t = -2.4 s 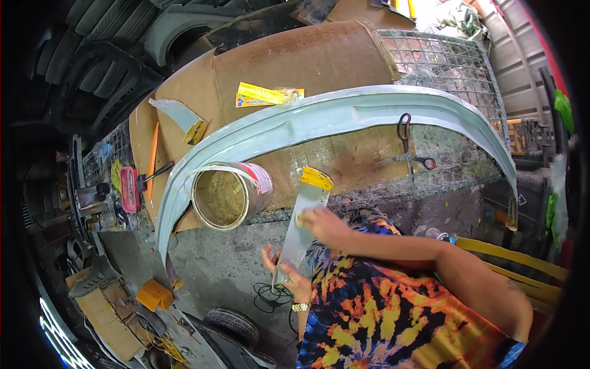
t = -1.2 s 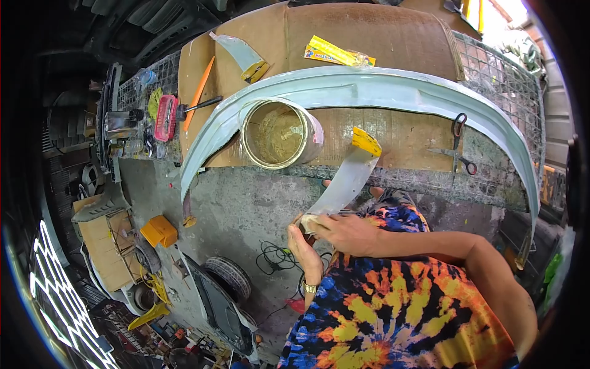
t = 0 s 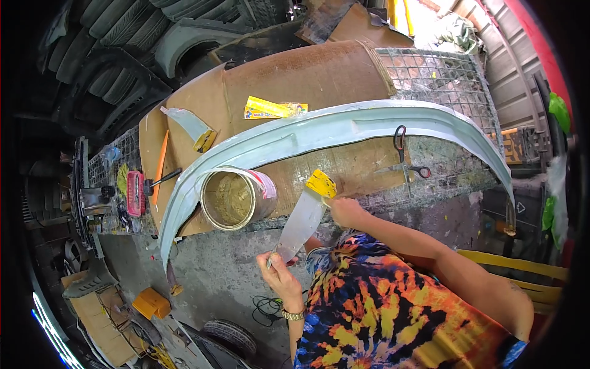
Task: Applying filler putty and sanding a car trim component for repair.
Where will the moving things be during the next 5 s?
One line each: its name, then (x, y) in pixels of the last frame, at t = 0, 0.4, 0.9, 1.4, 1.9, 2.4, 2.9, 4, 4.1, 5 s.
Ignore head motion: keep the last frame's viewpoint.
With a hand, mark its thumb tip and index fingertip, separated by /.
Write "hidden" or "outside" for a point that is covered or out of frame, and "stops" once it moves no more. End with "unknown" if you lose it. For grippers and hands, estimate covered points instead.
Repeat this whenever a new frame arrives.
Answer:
short gray trim piece with yellow end: (304, 217) (307, 208) (320, 191) (317, 191) (328, 99) (325, 82) stops
short gray trim piece with yellow end: (191, 125) (191, 125) (191, 125) (191, 125) (191, 125) (191, 125) (191, 125) (210, 111) (203, 106) (260, 223)
small whitish rag: (327, 202) (304, 168) (331, 179) (360, 192) (386, 176) (414, 197) (380, 183) (387, 271) (385, 254) (317, 173)
left hand: (271, 255)/(274, 254) (292, 217)/(285, 223) (311, 159)/(310, 161) (310, 166)/(294, 170) (300, 44)/(289, 56) (275, 79)/(278, 71) (210, 130)/(212, 133) (201, 107)/(200, 111) (192, 102)/(191, 107) (234, 284)/(179, 224)
right hand: (334, 209)/(328, 200) (309, 177)/(307, 172) (328, 182)/(321, 177) (368, 201)/(362, 195) (393, 189)/(386, 177) (416, 206)/(412, 194) (387, 192)/(380, 181) (381, 280)/(385, 272) (377, 262)/(382, 253) (319, 192)/(313, 167)

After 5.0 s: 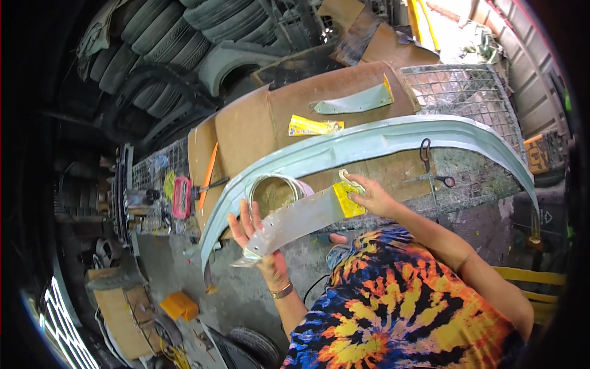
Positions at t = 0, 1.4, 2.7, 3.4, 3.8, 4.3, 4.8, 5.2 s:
short gray trim piece with yellow end: (300, 218) (332, 222) (334, 218) (328, 225) (327, 223) (327, 220) (326, 203) (350, 184)
small whitish rag: (349, 181) (337, 227) (345, 195) (282, 193) (305, 191) (337, 187) (369, 183) (367, 192)
left hand: (276, 257)/(232, 213) (321, 255)/(324, 258) (321, 243)/(325, 247) (320, 243)/(296, 233) (328, 237)/(306, 226) (326, 236)/(304, 225) (325, 225)/(327, 211) (350, 172)/(336, 175)
right hand: (351, 197)/(346, 176) (351, 229)/(343, 216) (357, 207)/(347, 197) (293, 201)/(289, 195) (324, 197)/(323, 193) (314, 204)/(317, 198) (374, 187)/(370, 186) (374, 197)/(367, 193)

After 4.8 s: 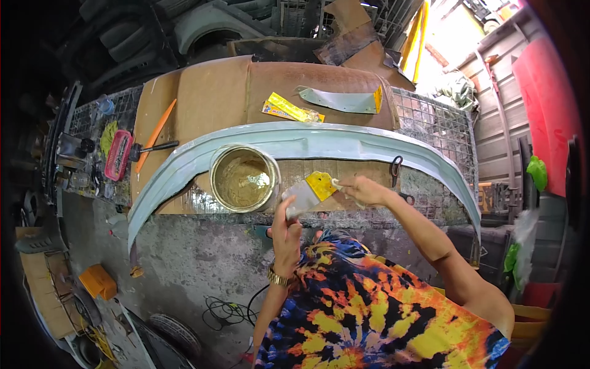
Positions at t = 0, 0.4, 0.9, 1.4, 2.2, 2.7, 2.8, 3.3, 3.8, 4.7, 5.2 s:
short gray trim piece with yellow end: (305, 195) (327, 180) (326, 180) (320, 183) (327, 179) (326, 181) (323, 185) (318, 185) (309, 188) (302, 191) (305, 194)
small whitish rag: (336, 184) (323, 191) (316, 192) (314, 189) (310, 185) (330, 182) (342, 173) (320, 194) (317, 191) (288, 190) (271, 216)
left hand: (299, 218)/(297, 204) (331, 168)/(313, 167) (330, 170)/(314, 153) (321, 175)/(313, 157) (330, 171)/(319, 158) (327, 167)/(316, 157) (325, 169)/(314, 159) (314, 172)/(305, 159) (296, 182)/(291, 176) (281, 210)/(265, 182) (279, 223)/(251, 194)
right hand: (342, 189)/(336, 186) (330, 198)/(323, 192) (325, 198)/(319, 192) (315, 187)/(308, 178) (319, 195)/(315, 189) (340, 197)/(334, 189) (349, 188)/(344, 179) (322, 201)/(313, 191) (321, 206)/(316, 199) (297, 204)/(285, 192) (287, 220)/(271, 214)

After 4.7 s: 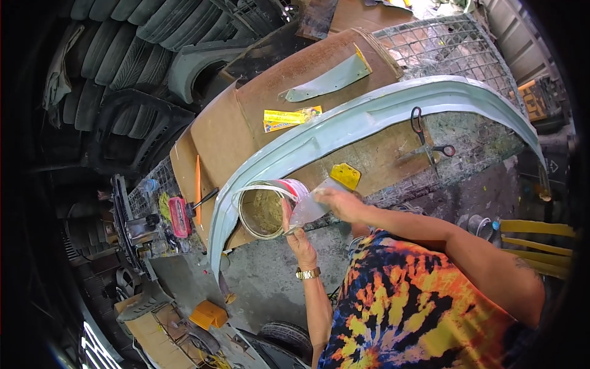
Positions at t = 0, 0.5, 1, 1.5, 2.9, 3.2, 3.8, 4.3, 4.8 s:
short gray trim piece with yellow end: (317, 200) (324, 199) (328, 192) (321, 199) (341, 173) (338, 186) (197, 145) (224, 139) (224, 149)
small whitish rag: (317, 194) (298, 232) (298, 209) (347, 186) (363, 164) (394, 168) (421, 167) (412, 221) (311, 194)
left hand: (298, 229)/(284, 204) (302, 239)/(279, 217) (311, 230)/(296, 212) (305, 224)/(295, 204) (336, 173)/(324, 157) (331, 188)/(321, 172) (155, 158)/(150, 146) (209, 171)/(205, 168) (256, 204)/(253, 185)
right hand: (331, 203)/(315, 197) (314, 230)/(297, 230) (320, 218)/(295, 205) (365, 200)/(348, 186) (372, 176)/(359, 161) (407, 182)/(395, 166) (421, 167)/(419, 147) (415, 218)/(418, 202) (308, 186)/(315, 182)

